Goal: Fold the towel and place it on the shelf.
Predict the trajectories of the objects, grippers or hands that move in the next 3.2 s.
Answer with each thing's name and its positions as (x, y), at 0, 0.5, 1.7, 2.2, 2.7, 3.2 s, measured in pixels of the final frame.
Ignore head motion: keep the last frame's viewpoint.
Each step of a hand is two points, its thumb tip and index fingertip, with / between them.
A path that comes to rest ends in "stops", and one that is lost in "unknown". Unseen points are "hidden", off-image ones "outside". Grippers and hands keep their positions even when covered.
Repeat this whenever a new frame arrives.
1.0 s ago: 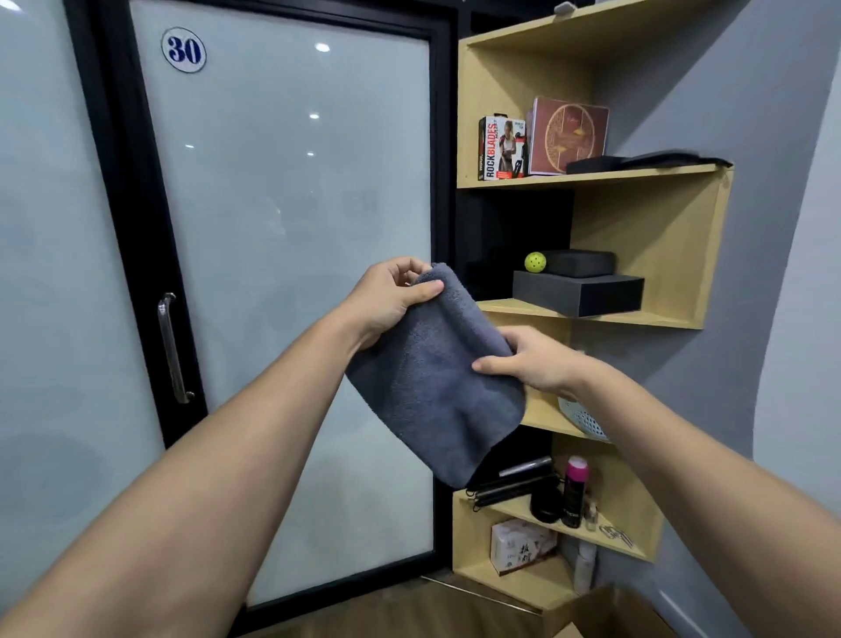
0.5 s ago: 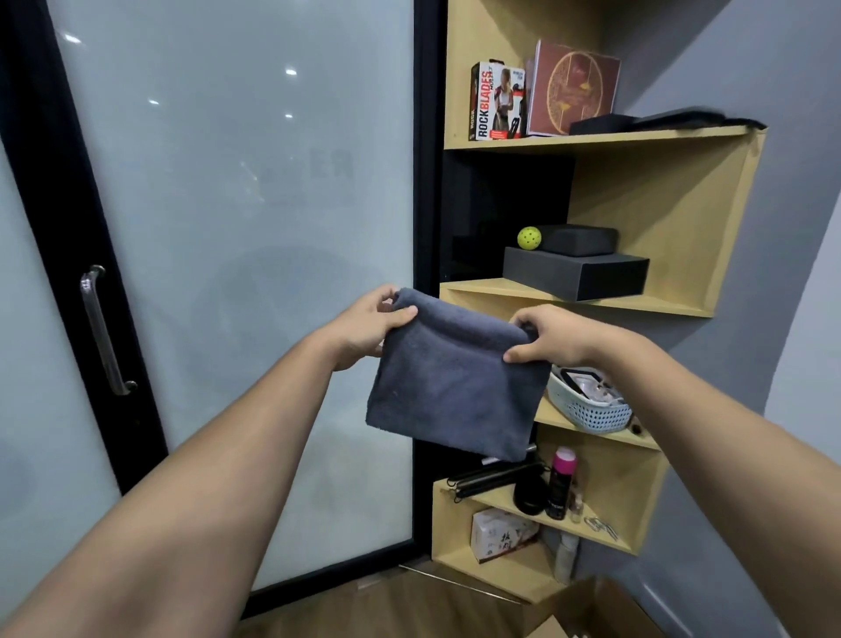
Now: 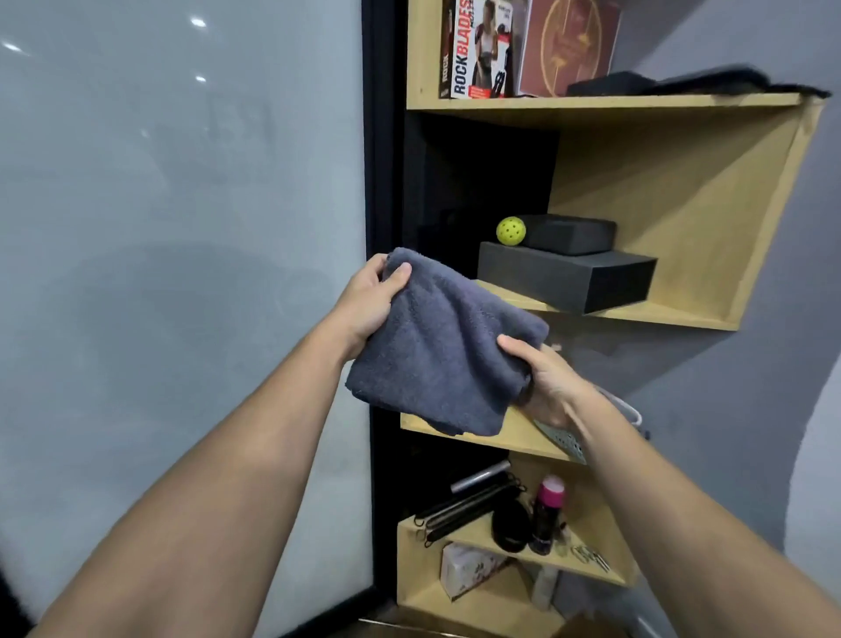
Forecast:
dark gray towel: (443, 345) (460, 412) (494, 417) stops
left hand: (409, 259)/(414, 268) (440, 376)/(437, 383) (488, 429)/(472, 403) (481, 425)/(466, 404) (485, 427)/(471, 404) (475, 426)/(461, 405)
right hand: (490, 338)/(485, 335) (491, 381)/(486, 385) (501, 423)/(523, 415) (487, 424)/(517, 418) (489, 421)/(511, 416) (487, 418)/(501, 405)

